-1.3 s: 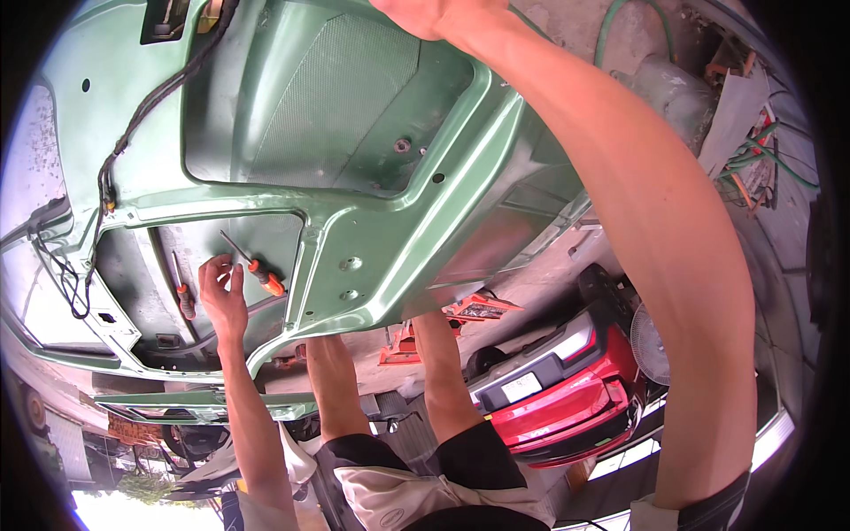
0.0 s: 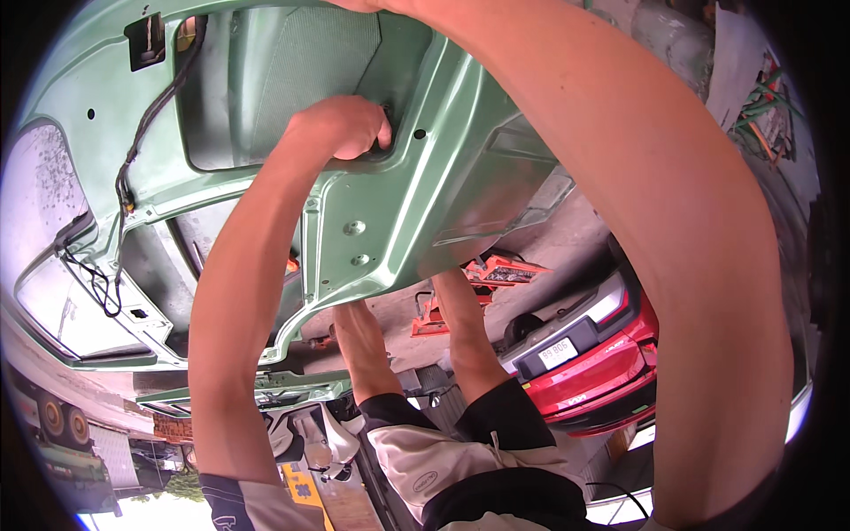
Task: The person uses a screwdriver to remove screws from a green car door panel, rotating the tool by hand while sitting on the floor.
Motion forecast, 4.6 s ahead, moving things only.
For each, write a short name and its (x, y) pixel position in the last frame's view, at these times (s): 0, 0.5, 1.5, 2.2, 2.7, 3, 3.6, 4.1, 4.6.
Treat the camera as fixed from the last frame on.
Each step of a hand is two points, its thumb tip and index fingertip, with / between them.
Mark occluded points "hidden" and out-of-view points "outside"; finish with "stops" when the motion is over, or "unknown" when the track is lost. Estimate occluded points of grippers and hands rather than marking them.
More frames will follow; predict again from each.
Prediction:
orange-handled screwdriver: (291, 264) (291, 264) (291, 264) (291, 264) (291, 264) (291, 264) (279, 230) (225, 224) (225, 224)
left hand: (347, 137)/(377, 139) (350, 147)/(363, 152) (365, 106)/(380, 105) (404, 106)/(388, 96) (419, 312)/(430, 309) (411, 305)/(421, 304) (353, 319)/(368, 321) (328, 325)/(346, 323) (331, 329)/(348, 327)
right hand: outside outside outside outside outside (259, 214)/(253, 201) (291, 243)/(289, 234) (286, 255)/(277, 259) (334, 252)/(343, 241)

